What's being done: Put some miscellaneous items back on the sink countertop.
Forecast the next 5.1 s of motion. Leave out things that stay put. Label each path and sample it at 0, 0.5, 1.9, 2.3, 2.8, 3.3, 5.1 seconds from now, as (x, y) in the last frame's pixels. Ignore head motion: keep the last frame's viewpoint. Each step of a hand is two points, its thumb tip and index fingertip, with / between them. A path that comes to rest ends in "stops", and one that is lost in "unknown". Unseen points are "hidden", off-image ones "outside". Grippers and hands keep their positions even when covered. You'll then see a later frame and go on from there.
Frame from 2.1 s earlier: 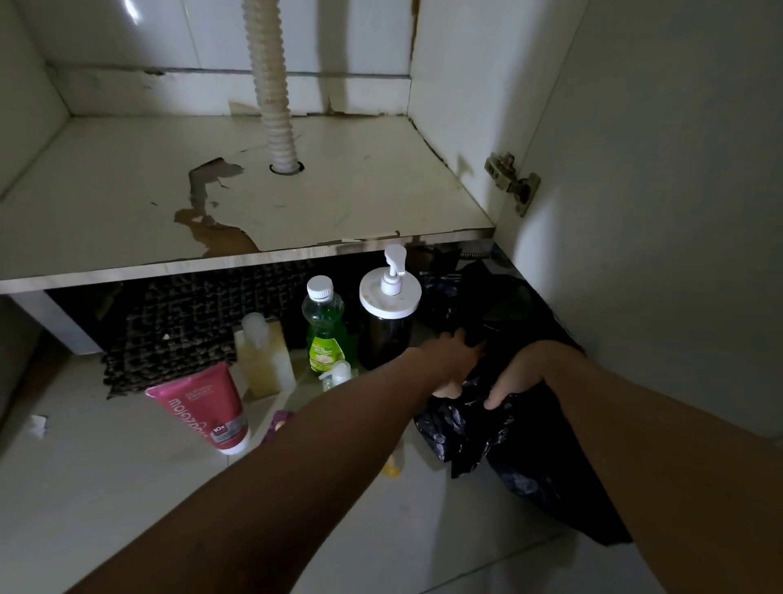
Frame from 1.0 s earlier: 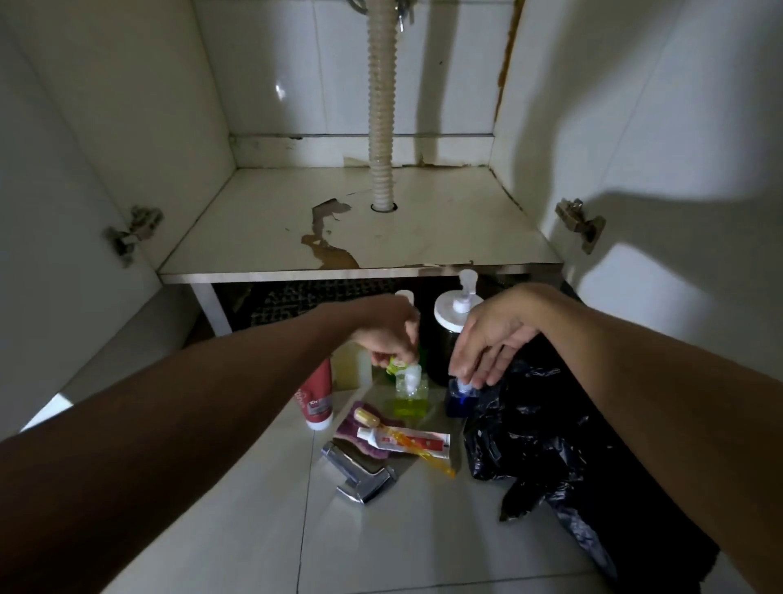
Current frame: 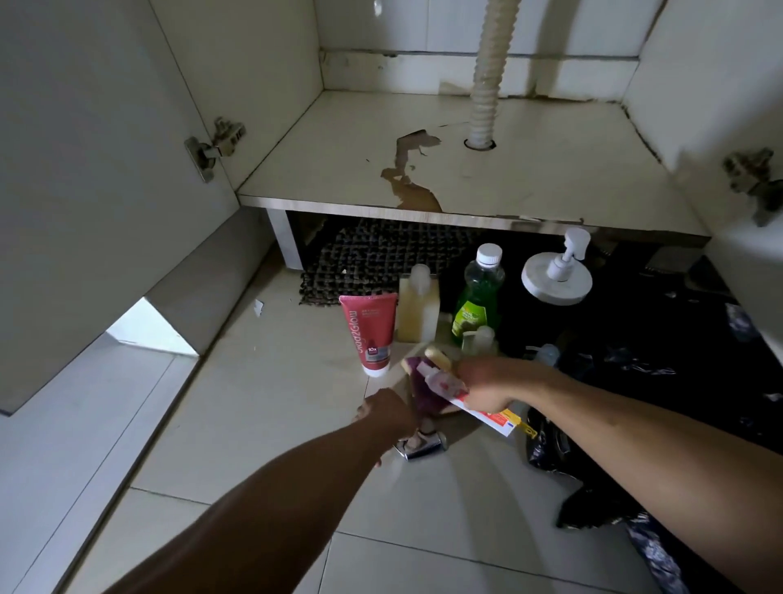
pink tube with white cap: (371, 331) (371, 331) (372, 316) (309, 159) hidden hidden hidden
toothpaste tube and orange toothbrush: (471, 398) (444, 368) (441, 337) (418, 275) hidden hidden outside
chrome sprayer head: (418, 443) (393, 401) (343, 306) (266, 143) hidden hidden hidden
left hand: (416, 438)/(402, 431) (405, 385)/(399, 399) (359, 299)/(353, 299) (314, 173)/(304, 192) unknown
right hand: (479, 393)/(480, 402) (446, 357)/(460, 384) (407, 346)/(426, 349) (395, 288)/(411, 286) outside unknown

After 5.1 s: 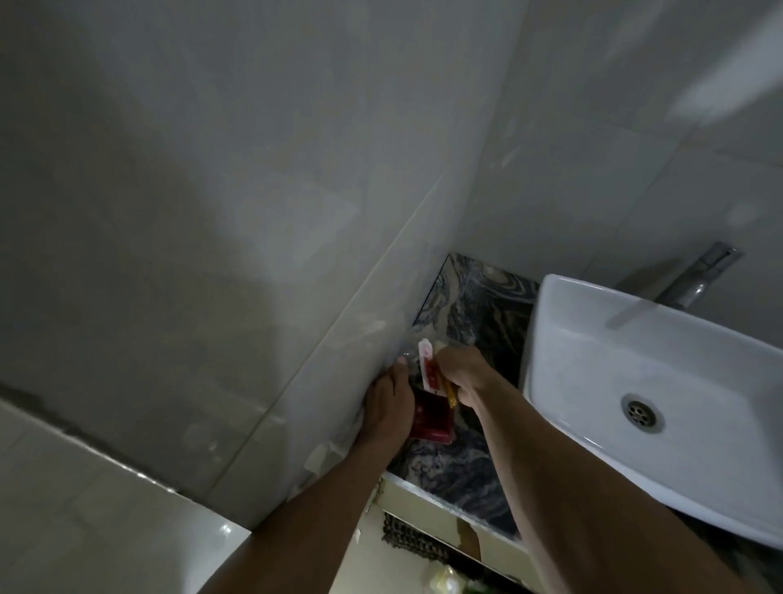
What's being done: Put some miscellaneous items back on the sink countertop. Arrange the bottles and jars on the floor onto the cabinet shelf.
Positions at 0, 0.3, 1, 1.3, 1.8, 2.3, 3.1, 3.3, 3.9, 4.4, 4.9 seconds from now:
toothpaste tube and orange toothbrush: (433, 371) (417, 366) (420, 361) (416, 378) (416, 378) (416, 378) hidden hidden hidden hidden hidden
left hand: (400, 360)/(408, 366) (400, 358)/(404, 356) (410, 393)/(409, 366) (402, 404)/(399, 388) (412, 444)/(395, 411) outside outside outside outside/(517, 592) outside outside
right hand: (424, 350)/(426, 364) (416, 346)/(425, 356) (423, 379)/(442, 381) (440, 387)/(442, 397) (491, 459)/(489, 474) outside outside outside outside outside outside

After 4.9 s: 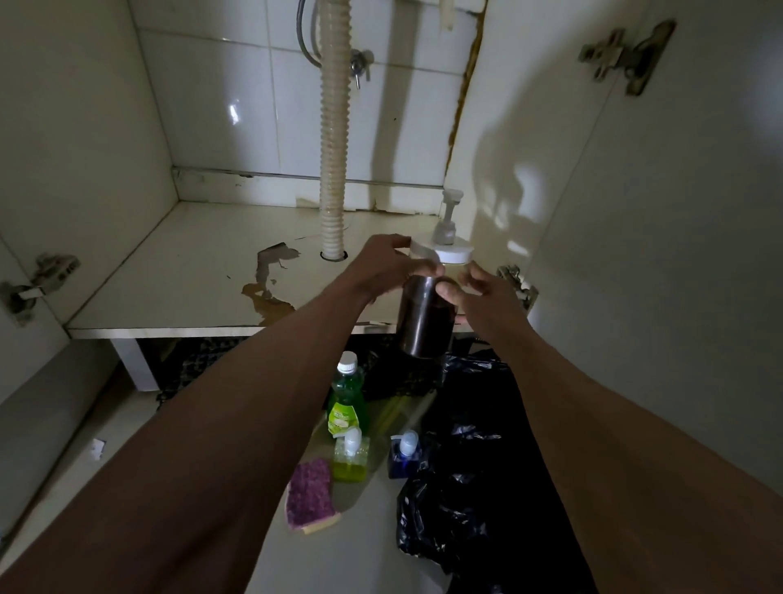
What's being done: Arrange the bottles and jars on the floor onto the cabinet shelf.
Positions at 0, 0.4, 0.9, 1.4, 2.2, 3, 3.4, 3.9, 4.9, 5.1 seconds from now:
large pump jar of dark liquid: (432, 298) (439, 275) (441, 270) (446, 256) (464, 223) stops
green dish soap bottle: (345, 400) (345, 400) (345, 400) (345, 400) (345, 400) (345, 400) (344, 398) (346, 384) (412, 246) (415, 234)
left hand: (442, 276)/(431, 253) (452, 258)/(438, 228) (462, 260)/(428, 229) (463, 248)/(429, 218) (476, 214)/(445, 193) (359, 289)/(361, 282) (350, 379)/(359, 352) (357, 359)/(352, 344) (434, 228)/(417, 199) (434, 218)/(418, 189)
right hand: (438, 282)/(453, 267) (444, 272)/(453, 252) (422, 290)/(458, 253) (426, 283)/(454, 270) (450, 248)/(459, 245) (388, 285)/(392, 292) (359, 412)/(361, 385) (342, 402)/(353, 375) (393, 270)/(426, 262) (400, 255)/(431, 249)

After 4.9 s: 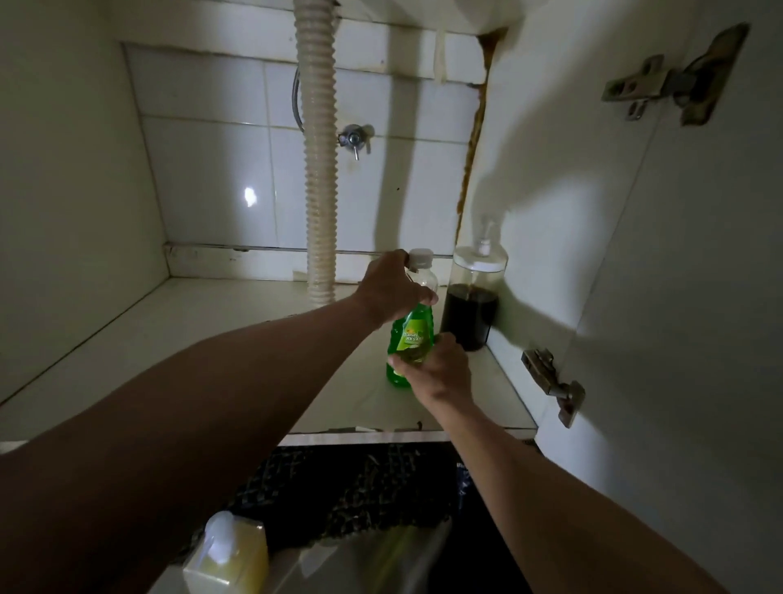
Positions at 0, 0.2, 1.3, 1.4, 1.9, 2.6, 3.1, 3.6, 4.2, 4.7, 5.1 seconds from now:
green dish soap bottle: (412, 325) (418, 309) (426, 288) stops
pale yellow square bottle: (228, 558) (228, 558) (228, 558) (228, 558) (228, 558) (230, 552) (327, 359) (369, 345) (377, 311) stops
left hand: (437, 302)/(417, 269) (438, 291)/(419, 257) (386, 286)/(378, 252) (347, 296)/(348, 281) (180, 552)/(206, 495) (202, 580)/(221, 514) (313, 367)/(308, 341) (364, 344)/(352, 304) (373, 306)/(361, 276) (364, 308)/(345, 262) (318, 418)/(316, 400)
right hand: (388, 355)/(431, 343) (400, 335)/(438, 326) (412, 319)/(440, 305) (400, 314)/(412, 305) (241, 546)/(255, 484) (224, 584)/(246, 526) (330, 354)/(350, 326) (376, 352)/(388, 335) (387, 318)/(397, 311) (386, 317)/(398, 313) (357, 374)/(358, 373)

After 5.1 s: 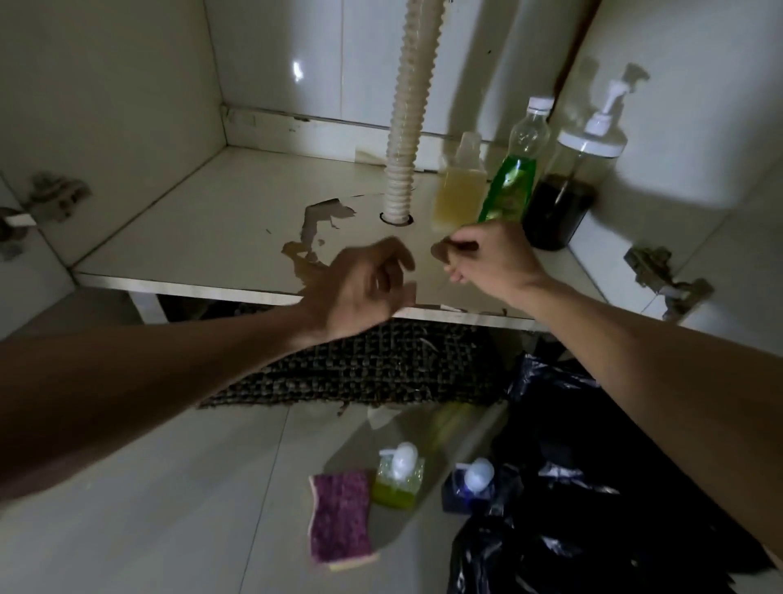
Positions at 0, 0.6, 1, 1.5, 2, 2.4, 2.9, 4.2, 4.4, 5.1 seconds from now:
small lime-green pump bottle: (399, 478) (398, 473) (413, 446) (498, 256) (499, 255) (518, 238) (527, 230) stops
small blue pump bottle: (471, 487) (466, 482) (469, 446) (547, 268) (544, 267) (564, 247) (578, 231) (575, 238) stops
purple and yellow sponge: (341, 518) (341, 518) (341, 518) (341, 518) (341, 518) hidden hidden (344, 517) (344, 497) (450, 269)
left hand: (413, 291)/(411, 272) (388, 499)/(397, 441) (419, 462)/(413, 432) (514, 262)/(488, 226) (499, 279)/(478, 254) (515, 259)/(500, 231) (517, 246)/(508, 224) (324, 522)/(317, 519) (328, 491)/(331, 483) (393, 305)/(381, 281)
right hand: (446, 255)/(445, 255) (461, 516)/(456, 439) (473, 466)/(487, 443) (555, 276)/(570, 253) (522, 275)/(570, 241) (544, 250)/(583, 248) (555, 241)/(594, 240) (370, 533)/(341, 474) (366, 512)/(341, 456) (448, 280)/(446, 250)

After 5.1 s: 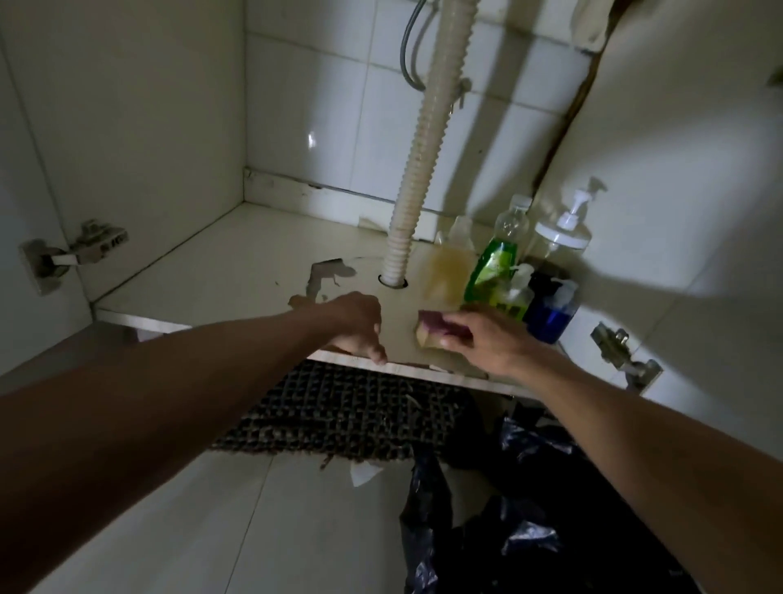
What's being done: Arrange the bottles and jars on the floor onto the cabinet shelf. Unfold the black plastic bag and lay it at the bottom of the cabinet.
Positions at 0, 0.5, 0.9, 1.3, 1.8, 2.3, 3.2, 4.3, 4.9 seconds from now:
purple and yellow sponge: (440, 331) (445, 308) (452, 310) stops
black plastic bag: (532, 521) (532, 521) (532, 521) outside (518, 498) (487, 443) (290, 535) outside outside
left hand: (389, 359)/(378, 336) (388, 358)/(374, 330) (394, 421)/(380, 422) (445, 484)/(443, 474) (475, 422)/(485, 445) (420, 359)/(420, 387) (132, 573)/outside outside outside
right hand: (438, 340)/(438, 313) (448, 307)/(453, 312) (432, 374)/(432, 363) (461, 479)/(470, 442) (485, 386)/(517, 390) (571, 281)/(558, 302) (312, 355)/(376, 342) (365, 506)/(410, 488) (379, 459)/(436, 436)

